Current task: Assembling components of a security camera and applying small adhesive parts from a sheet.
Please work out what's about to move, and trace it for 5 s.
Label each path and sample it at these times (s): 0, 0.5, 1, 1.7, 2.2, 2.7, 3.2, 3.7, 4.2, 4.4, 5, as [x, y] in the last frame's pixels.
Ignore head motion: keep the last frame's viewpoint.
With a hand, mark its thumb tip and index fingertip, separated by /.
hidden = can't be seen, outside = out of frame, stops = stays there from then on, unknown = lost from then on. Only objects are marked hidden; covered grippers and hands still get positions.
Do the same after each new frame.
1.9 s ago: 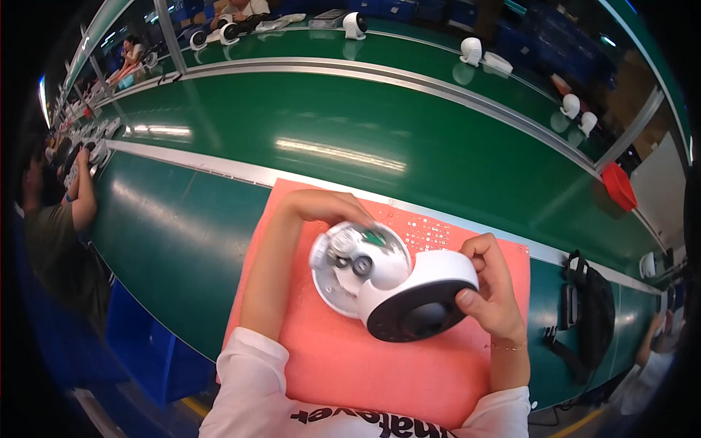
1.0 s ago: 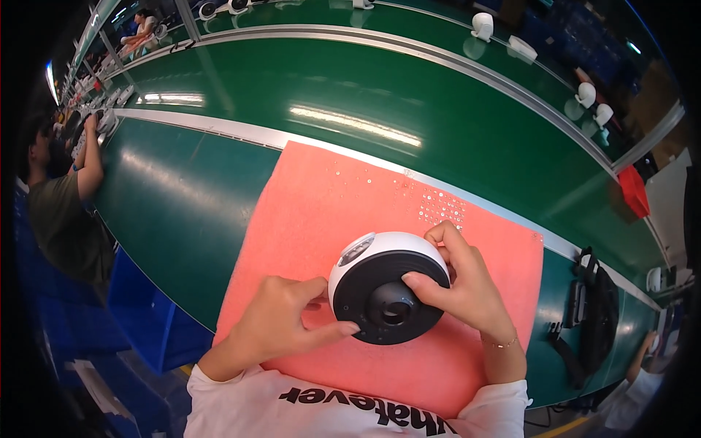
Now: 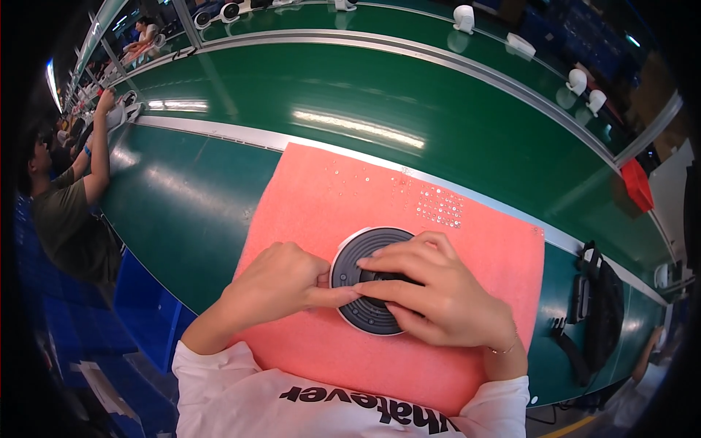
white dome security camera with black face: [381, 280] [374, 269] [474, 238] [561, 182] [540, 187] [536, 194] [518, 172] [570, 184] stops
left hand: [355, 296]/[309, 298] [355, 279]/[353, 274] [391, 280]/[389, 187] [382, 130]/[409, 122] [481, 223]/[466, 141] [484, 242]/[503, 179] [461, 200]/[456, 149] [439, 213]/[447, 212] [433, 233]/[439, 223] stops
right hand: [386, 308]/[371, 285] [387, 251]/[396, 240] [409, 266]/[436, 188] [434, 209]/[506, 150] [526, 188]/[485, 162] [528, 186]/[484, 164] [514, 176]/[489, 162] [524, 178]/[513, 178] [443, 209]/[436, 203] [442, 208]/[434, 201] [437, 210]/[432, 204]

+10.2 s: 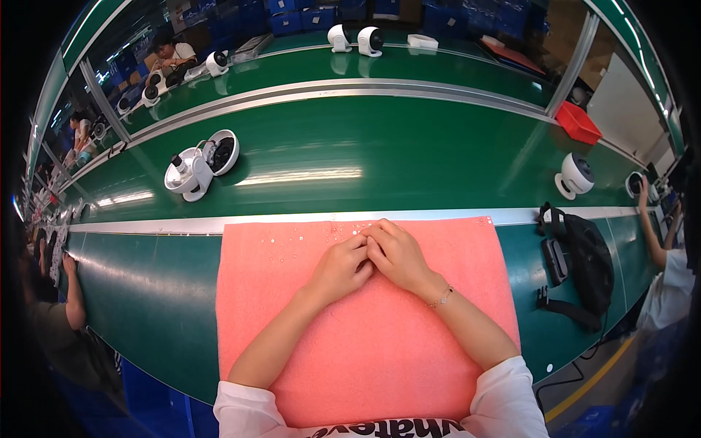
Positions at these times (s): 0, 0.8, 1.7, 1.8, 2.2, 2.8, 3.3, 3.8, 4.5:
white dome security camera with black face: [199, 166] [199, 166] [199, 166] [197, 165] [178, 173] [285, 188] [352, 310] [361, 326] [347, 320]
left hand: [369, 263]/[374, 254] [369, 265]/[373, 256] [222, 177]/[214, 195] [213, 177]/[213, 186] [213, 170]/[214, 171] [240, 159]/[264, 158] [358, 279]/[363, 286] [285, 358]/[283, 331] [316, 362]/[295, 342]
right hand: [370, 242]/[366, 236] [371, 240]/[367, 235] [367, 242]/[365, 236] [365, 244]/[363, 237] [366, 243]/[361, 223] [397, 241]/[391, 232] [377, 313]/[371, 263] [379, 331]/[360, 291] [362, 313]/[369, 293]

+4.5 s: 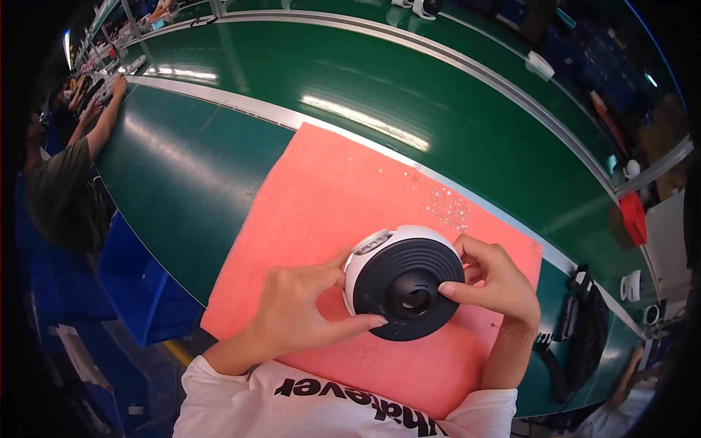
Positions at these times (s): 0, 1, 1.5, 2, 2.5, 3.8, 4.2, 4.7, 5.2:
white dome security camera with black face: [404, 283] [396, 279] [397, 284] [493, 278] [643, 246] [563, 181] [541, 177] [521, 150] [529, 158]
left hand: [370, 315]/[356, 286] [361, 301]/[316, 290] [372, 296]/[359, 275] [403, 288]/[406, 193] [400, 143]/[437, 142] [473, 185]/[453, 123] [479, 193]/[475, 132] [480, 163]/[453, 144] [447, 238]/[462, 212]
right hand: [438, 286]/[445, 269] [399, 311]/[394, 274] [409, 256]/[410, 237] [424, 268]/[455, 204] [444, 221]/[522, 165] [490, 186]/[510, 153] [520, 181]/[510, 165] [482, 187]/[497, 178] [452, 220]/[456, 198]

